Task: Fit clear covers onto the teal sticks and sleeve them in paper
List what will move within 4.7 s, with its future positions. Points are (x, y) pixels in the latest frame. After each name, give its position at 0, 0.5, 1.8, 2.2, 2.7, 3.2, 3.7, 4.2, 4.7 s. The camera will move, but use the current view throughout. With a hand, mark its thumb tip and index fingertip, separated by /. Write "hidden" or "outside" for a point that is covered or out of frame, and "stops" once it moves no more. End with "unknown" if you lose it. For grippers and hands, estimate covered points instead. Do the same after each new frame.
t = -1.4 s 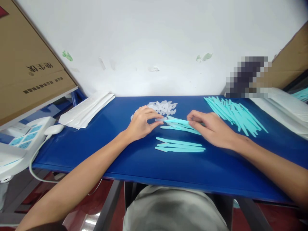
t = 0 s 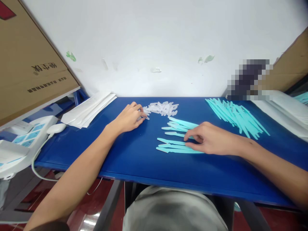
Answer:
teal stick: (178, 142) (182, 135) (180, 132) (178, 134) hidden hidden hidden hidden hidden
teal stick: (180, 147) (180, 147) (180, 147) (180, 144) (178, 126) (178, 123) (180, 124) (179, 126) hidden
clear plastic cover: (147, 117) (159, 125) hidden hidden hidden hidden hidden hidden hidden
clear plastic cover: hidden hidden hidden (153, 117) (158, 114) (163, 117) (162, 114) (167, 121) hidden
left hand: (144, 119)/(148, 119) (156, 125)/(158, 125) (147, 115)/(149, 111) (150, 119)/(154, 118) (158, 113)/(158, 114) (161, 115)/(160, 115) (159, 113)/(159, 113) (165, 122)/(167, 122) (145, 119)/(147, 119)
right hand: (186, 144)/(187, 146) (192, 141)/(196, 143) (190, 132)/(191, 134) (190, 147)/(192, 147) (191, 135)/(194, 138) (189, 131)/(193, 134) (191, 132)/(194, 136) (190, 129)/(191, 133) (188, 150)/(189, 147)

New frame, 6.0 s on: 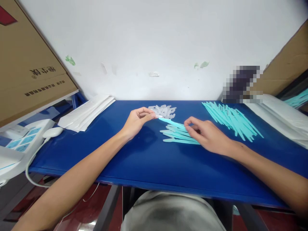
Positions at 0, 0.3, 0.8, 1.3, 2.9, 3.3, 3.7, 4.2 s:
white paper sleeve: hidden hidden hidden hidden hidden (88, 82) (122, 123) (138, 136)
bundle of capped teal sticks: hidden hidden (179, 133) (184, 133) (210, 114) (180, 130) (179, 133) (179, 138)
teal stick: (176, 124) (176, 124) (179, 133) hidden hidden hidden hidden hidden
clear plastic cover: (157, 117) (159, 117) (168, 132) hidden hidden hidden hidden hidden
left hand: (156, 115)/(153, 114) (157, 116)/(154, 115) (169, 133)/(165, 132) (149, 113)/(145, 123) unknown
right hand: (185, 129)/(188, 132) (186, 129)/(189, 131) (184, 132)/(192, 136) (185, 147)/(181, 123) (186, 121)/(196, 126) (176, 134)/(185, 139) (189, 134)/(190, 134) (195, 122)/(188, 127)

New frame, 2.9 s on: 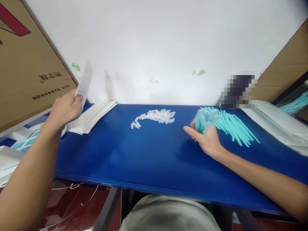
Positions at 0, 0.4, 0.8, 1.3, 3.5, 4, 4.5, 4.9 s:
white paper sleeve: hidden (91, 88) (124, 126) (138, 140) hidden (279, 114) (280, 117) (281, 120)
bundle of capped teal sticks: (206, 120) (179, 134) (178, 137) (177, 142) hidden hidden hidden hidden
right hand: (184, 126)/(194, 131) (175, 138)/(183, 143) (187, 138)/(188, 138) (192, 127)/(185, 131) unknown

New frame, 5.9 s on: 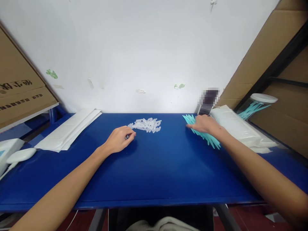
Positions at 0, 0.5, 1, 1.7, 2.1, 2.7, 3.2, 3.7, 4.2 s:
bunch of teal sticks: (196, 127) (178, 136) (160, 158) (161, 158) (159, 159) (159, 160) (161, 161) (162, 162) (162, 164)
left hand: (135, 134)/(134, 139) (135, 134)/(134, 139) (140, 138)/(140, 141) (143, 143)/(149, 142) (142, 143)/(145, 140) (152, 181)/(160, 146) (153, 176)/(158, 143) (153, 173)/(157, 142) (148, 154)/(152, 141)
right hand: (187, 124)/(197, 126) (183, 142)/(189, 143) (161, 161)/(165, 154) (165, 161)/(160, 152) (163, 168)/(155, 156) (163, 160)/(157, 153) (164, 164)/(156, 154) (163, 165)/(156, 152) (163, 158)/(157, 150)

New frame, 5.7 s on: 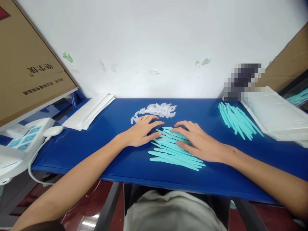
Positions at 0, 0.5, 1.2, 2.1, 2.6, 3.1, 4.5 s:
left hand: (162, 135)/(165, 124) (162, 136)/(166, 125) (160, 130)/(164, 122) (164, 136)/(165, 136) (164, 133)/(164, 133) (167, 143)/(169, 132) (164, 159)/(174, 131)
right hand: (178, 143)/(169, 132) (178, 143)/(169, 132) (179, 136)/(173, 129) (201, 123)/(207, 127) (187, 124)/(192, 126) (177, 136)/(180, 135) (175, 157)/(175, 145)

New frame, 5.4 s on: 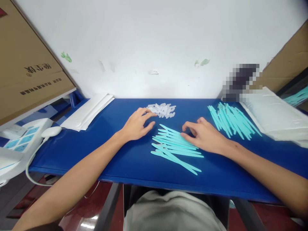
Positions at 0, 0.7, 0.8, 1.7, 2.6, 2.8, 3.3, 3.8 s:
teal stick: (172, 130) (176, 128) (177, 127) (177, 121) (173, 122) (173, 123) (177, 127) (177, 127)
clear plastic cover: hidden (138, 123) (140, 124) (161, 122) (162, 123) (163, 123) (167, 127) (167, 127)
left hand: (154, 122)/(156, 116) (134, 124)/(136, 123) (137, 125)/(138, 124) (156, 123)/(157, 122) (159, 124)/(161, 124) (159, 124)/(162, 123) (151, 119)/(161, 117) (155, 119)/(159, 120)
right hand: (181, 133)/(184, 133) (186, 130)/(189, 132) (185, 130)/(191, 134) (190, 121)/(187, 122) (184, 122)/(180, 123) (185, 123)/(182, 125) (188, 125)/(190, 128) (185, 136)/(187, 137)

